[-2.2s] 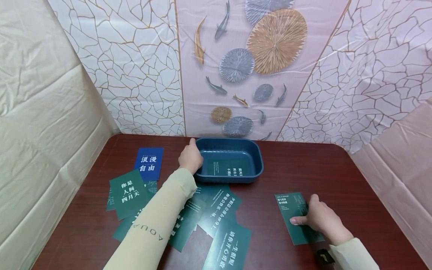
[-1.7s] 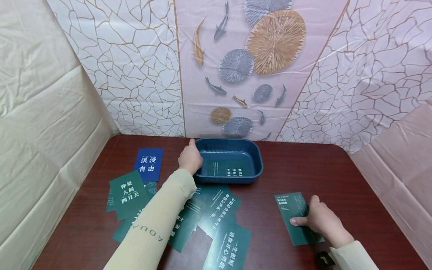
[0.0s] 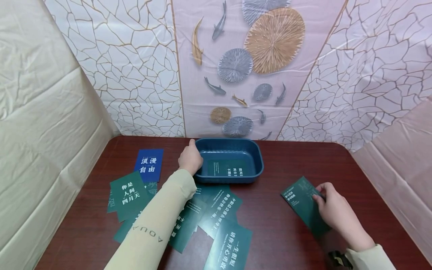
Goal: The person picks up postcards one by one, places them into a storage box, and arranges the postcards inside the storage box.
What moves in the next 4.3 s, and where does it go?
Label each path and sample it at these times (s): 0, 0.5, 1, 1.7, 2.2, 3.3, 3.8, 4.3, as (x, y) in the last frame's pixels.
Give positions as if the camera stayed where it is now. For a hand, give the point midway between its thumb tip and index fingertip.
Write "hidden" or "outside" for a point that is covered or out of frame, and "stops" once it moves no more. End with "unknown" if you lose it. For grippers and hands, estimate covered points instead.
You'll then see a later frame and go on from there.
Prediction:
green postcard with small white text: (308, 205) (300, 185) (287, 164) (249, 142) (236, 149) (229, 155) (223, 159) (220, 164)
right hand: (319, 192) (312, 175) (302, 157) (264, 136) (248, 141) (240, 148) (235, 151) (231, 156)

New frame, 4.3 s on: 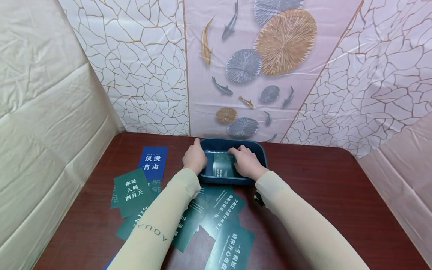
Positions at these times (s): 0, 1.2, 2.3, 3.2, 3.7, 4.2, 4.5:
green postcard with small white text: (223, 165) (226, 168) (236, 172) stops
left hand: (206, 147) (206, 148) (206, 147) (204, 144) (225, 164) (240, 218) (241, 234)
right hand: (235, 157) (232, 163) (241, 148) (268, 155) stops

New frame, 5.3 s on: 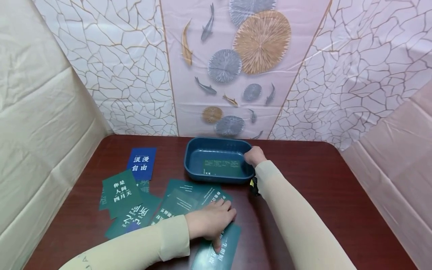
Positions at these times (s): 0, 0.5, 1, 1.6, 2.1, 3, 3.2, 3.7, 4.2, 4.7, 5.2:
green postcard reading 一生很短 请你开心勇敢: (217, 246) (217, 245) (214, 244) (209, 226) (207, 196) (207, 155) (209, 155) (218, 152) (219, 158) (220, 162) (222, 166)
left hand: (231, 233) (230, 232) (229, 227) (216, 199) (205, 171) (196, 144) (200, 142) (210, 140) (214, 148) (213, 156) (216, 160)

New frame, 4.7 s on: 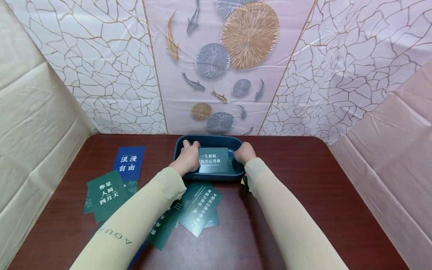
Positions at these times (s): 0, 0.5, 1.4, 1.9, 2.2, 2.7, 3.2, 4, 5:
left hand: (204, 153) (207, 157) (209, 161) (208, 154) (200, 152) (180, 180) (181, 204) stops

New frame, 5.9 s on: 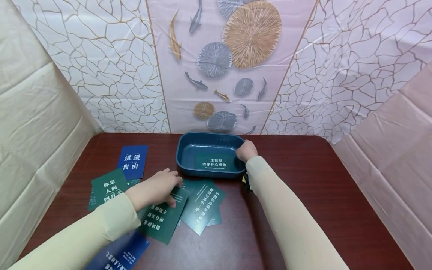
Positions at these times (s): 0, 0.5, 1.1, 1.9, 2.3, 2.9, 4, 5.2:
green postcard reading 微风徐来 所有美好 不期而至: (164, 216) (165, 213) (169, 211) (181, 199) (189, 183) (193, 161) (212, 145) (217, 161)
left hand: (184, 196) (184, 193) (185, 189) (189, 176) (187, 160) (181, 144) (200, 134) (208, 156)

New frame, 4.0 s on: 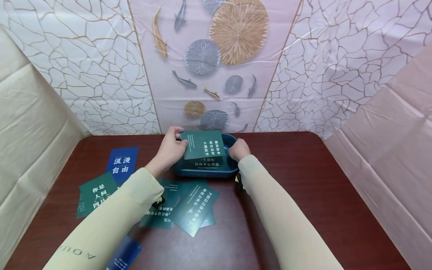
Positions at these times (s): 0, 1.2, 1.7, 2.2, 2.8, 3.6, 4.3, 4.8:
green postcard reading 微风徐来 所有美好 不期而至: (203, 145) (209, 161) stops
left hand: (190, 134) (201, 156) (202, 158) (202, 159) (201, 150) (208, 180) (206, 196) (206, 199)

